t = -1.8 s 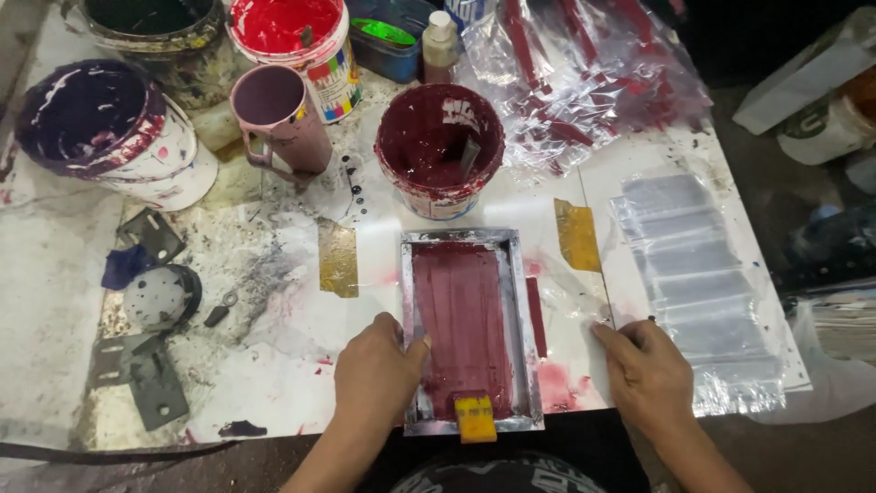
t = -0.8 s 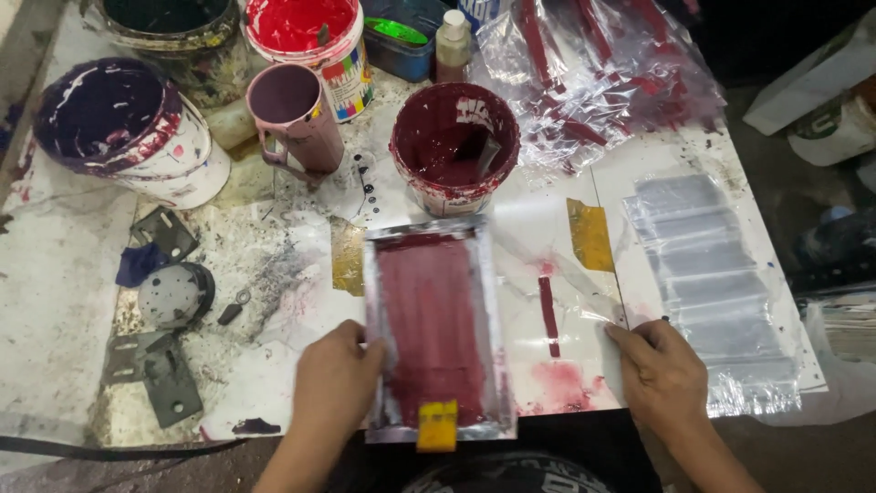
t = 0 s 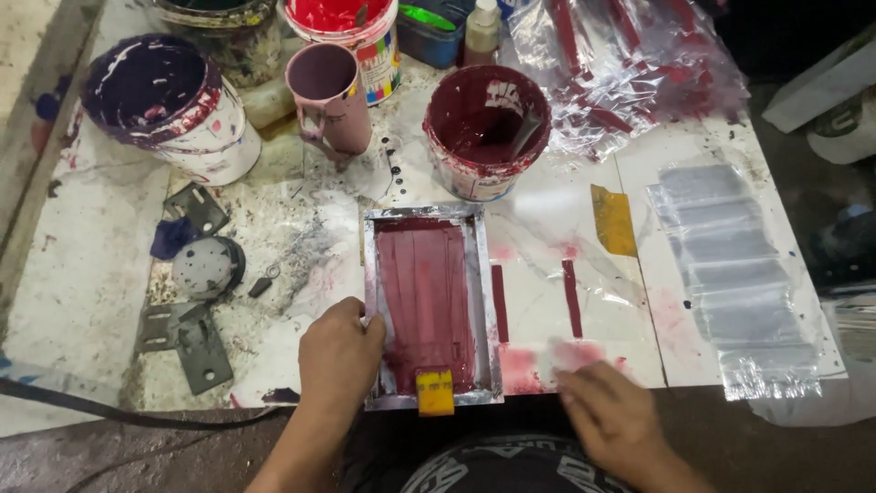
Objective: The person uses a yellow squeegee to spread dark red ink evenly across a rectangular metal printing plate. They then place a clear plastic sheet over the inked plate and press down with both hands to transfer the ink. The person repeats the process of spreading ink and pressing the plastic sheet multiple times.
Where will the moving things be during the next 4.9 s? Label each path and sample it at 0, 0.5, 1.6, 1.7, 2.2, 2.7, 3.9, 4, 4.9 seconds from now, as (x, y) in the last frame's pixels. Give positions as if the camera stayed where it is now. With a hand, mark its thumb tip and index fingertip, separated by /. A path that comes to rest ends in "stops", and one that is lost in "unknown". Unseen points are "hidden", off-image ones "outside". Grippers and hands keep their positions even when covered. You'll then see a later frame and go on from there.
left hand: (373, 320)/(358, 341) (380, 319)/(367, 334) (379, 322)/(366, 336) (377, 323)/(364, 339) (377, 322)/(365, 341) (378, 322)/(364, 340) (379, 326)/(366, 341) (381, 320)/(361, 317) (421, 398)/(382, 315)
right hand: (565, 394)/(557, 374) (523, 417)/(512, 388) (520, 417)/(509, 392) (521, 417)/(509, 392) (519, 415)/(509, 392) (517, 415)/(508, 392) (521, 414)/(507, 391) (527, 415)/(515, 388) (444, 375)/(453, 378)

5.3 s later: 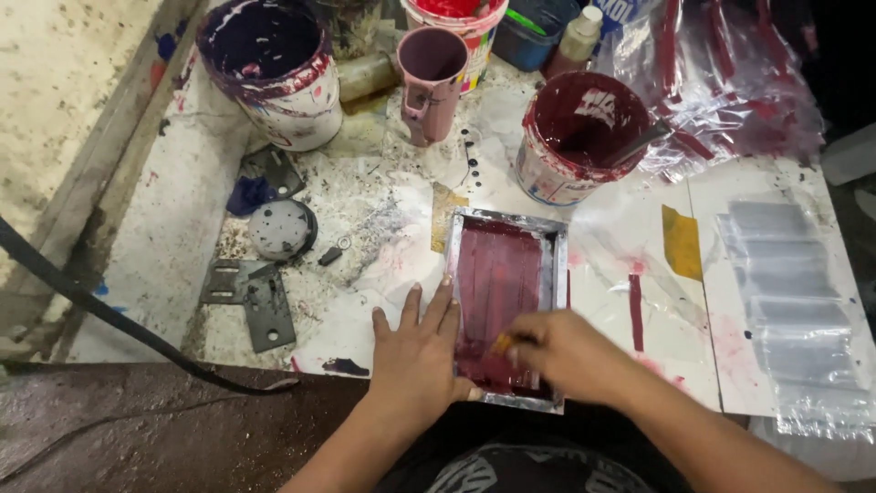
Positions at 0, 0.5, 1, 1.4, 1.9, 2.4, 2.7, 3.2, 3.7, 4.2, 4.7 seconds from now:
small yellow squeegee: (506, 344) (527, 246) (539, 260) (521, 262) (497, 233) (513, 272) (514, 260) (524, 347) (485, 224) (514, 375) (497, 225)
right hand: (509, 351)/(501, 361) (541, 248)/(538, 239) (557, 263)/(555, 259) (535, 259)/(527, 246) (505, 236)/(502, 235) (528, 279)/(523, 260) (514, 264)/(517, 259) (528, 341)/(526, 340) (493, 224)/(496, 223) (514, 371)/(511, 368) (505, 225)/(502, 224)

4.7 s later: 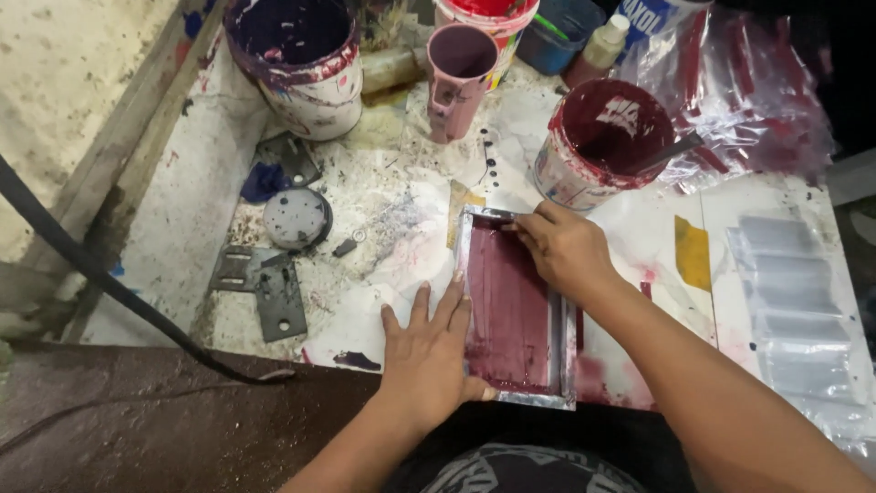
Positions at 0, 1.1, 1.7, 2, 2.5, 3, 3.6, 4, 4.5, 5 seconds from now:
small yellow squeegee: (513, 227) (530, 250) (523, 234) (517, 234) (504, 302) (521, 362) (505, 237) (508, 239) (507, 246) (504, 370)
right hand: (522, 228)/(519, 227) (534, 248)/(536, 236) (527, 245)/(531, 239) (528, 238)/(531, 217) (519, 312)/(504, 295) (521, 357)/(528, 373) (520, 235)/(514, 232) (527, 245)/(524, 240) (525, 247)/(522, 239) (520, 390)/(510, 378)

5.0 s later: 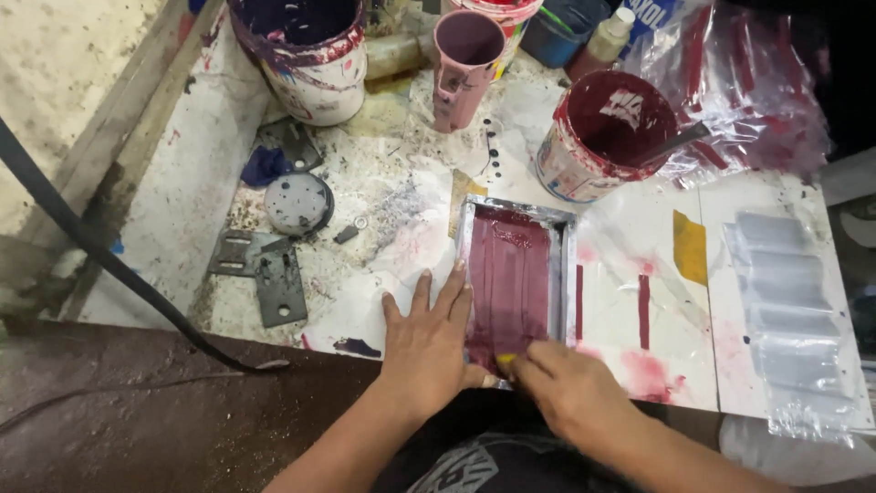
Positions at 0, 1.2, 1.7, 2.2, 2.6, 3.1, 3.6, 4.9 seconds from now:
rectangular metal printing frame with dark red ink: (515, 292) (514, 295) (517, 296) (516, 295) (517, 295) (512, 292) (515, 297) (493, 298)
small yellow squeegee: (505, 359) (526, 360) (527, 239) (517, 247) (507, 230) (503, 362) (504, 375) (468, 382)
left hand: (493, 381)/(468, 287) (489, 380)/(468, 288) (492, 379)/(468, 289) (492, 380)/(468, 288) (493, 380)/(467, 288) (492, 379)/(467, 286) (484, 350)/(465, 287) (452, 285)/(441, 292)
right hand: (521, 378)/(511, 367) (527, 360)/(533, 362) (525, 238)/(530, 242) (524, 246)/(529, 240) (520, 234)/(518, 238) (519, 381)/(508, 365) (505, 413)/(510, 370) (691, 366)/(697, 346)

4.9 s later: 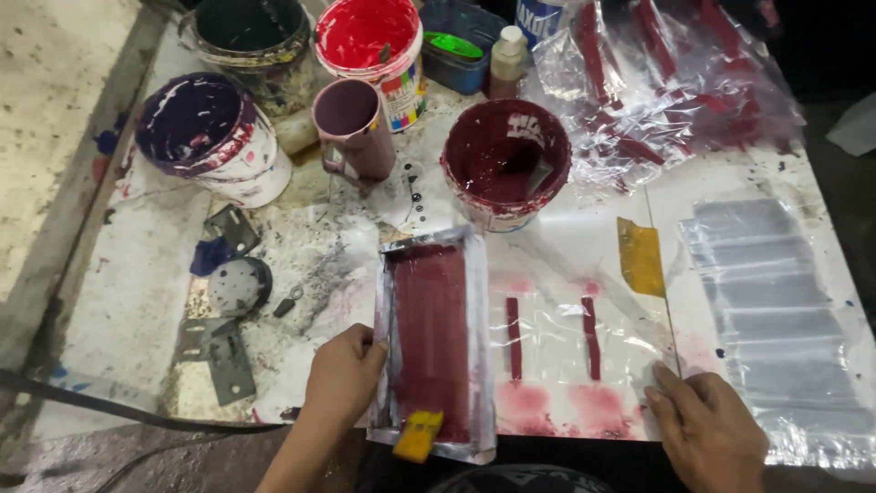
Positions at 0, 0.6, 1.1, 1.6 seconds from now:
rectangular metal printing frame with dark red ink: (434, 344) (260, 292) (259, 290) (248, 292)
small yellow squeegee: (418, 434) (254, 373) (236, 363) (234, 363)
left hand: (382, 342)/(379, 348) (186, 304)/(193, 298) (215, 288)/(181, 296) (416, 326)/(401, 331)
right hand: (657, 390)/(662, 367) (664, 382)/(669, 362) (663, 371)/(680, 342) (663, 362)/(675, 345)

